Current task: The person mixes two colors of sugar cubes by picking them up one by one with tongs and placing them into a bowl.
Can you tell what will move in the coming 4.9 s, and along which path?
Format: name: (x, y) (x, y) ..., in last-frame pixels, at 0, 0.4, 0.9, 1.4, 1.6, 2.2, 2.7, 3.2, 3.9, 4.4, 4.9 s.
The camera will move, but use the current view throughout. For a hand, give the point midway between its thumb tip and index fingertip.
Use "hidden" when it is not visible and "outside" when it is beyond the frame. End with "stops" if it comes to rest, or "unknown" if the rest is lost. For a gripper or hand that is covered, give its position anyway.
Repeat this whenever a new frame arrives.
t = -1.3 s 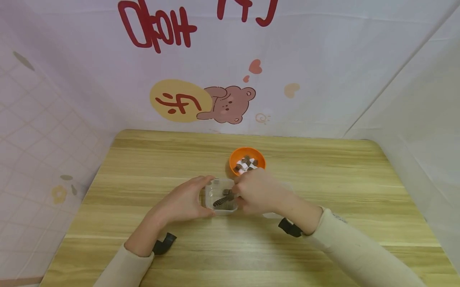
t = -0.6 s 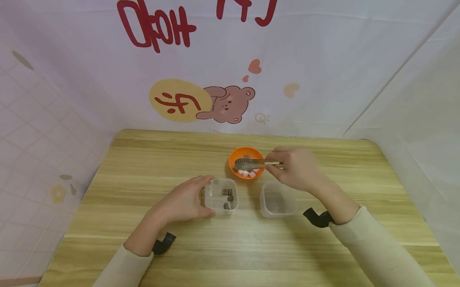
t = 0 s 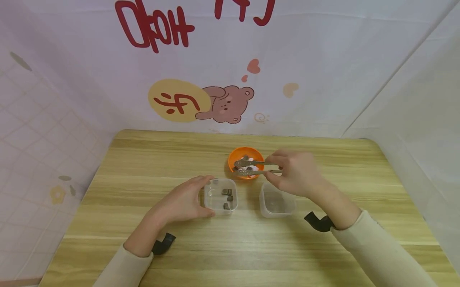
metal tongs: (259, 167) (242, 184) (231, 192) (225, 195) (229, 190) (261, 158) (260, 156) (238, 183) (224, 190) (227, 187) (258, 157)
right hand: (266, 169) (254, 185) (248, 193) (240, 195) (246, 190) (270, 162) (269, 157) (250, 184) (240, 197) (243, 193) (266, 161)

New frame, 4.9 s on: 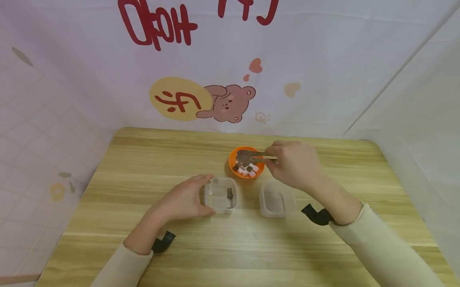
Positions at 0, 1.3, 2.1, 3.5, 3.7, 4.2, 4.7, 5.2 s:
metal tongs: (259, 157) (247, 170) (229, 195) (265, 153) (264, 155) (245, 173) (225, 190) (229, 187)
right hand: (267, 161) (258, 173) (244, 196) (273, 156) (271, 156) (257, 175) (240, 192) (235, 192)

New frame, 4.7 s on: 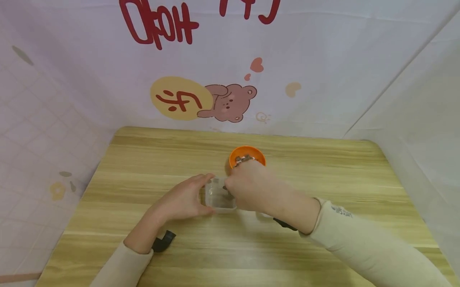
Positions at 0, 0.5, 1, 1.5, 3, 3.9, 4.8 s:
metal tongs: (226, 190) (230, 187) (233, 184) (236, 181) (238, 176) hidden (240, 177)
right hand: (241, 191) (236, 192) (234, 195) (253, 180) (251, 176) (234, 186) (251, 177)

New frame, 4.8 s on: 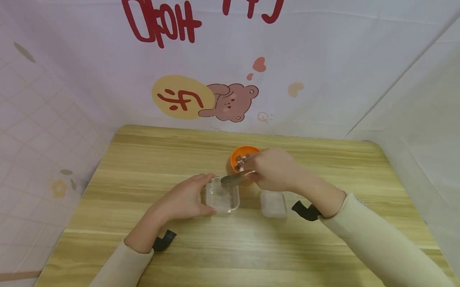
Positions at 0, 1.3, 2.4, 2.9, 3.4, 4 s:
metal tongs: (241, 177) (241, 164) (245, 161) (274, 152) (299, 161) (306, 177)
right hand: (253, 178) (245, 164) (251, 162) (282, 156) (307, 166) (314, 183)

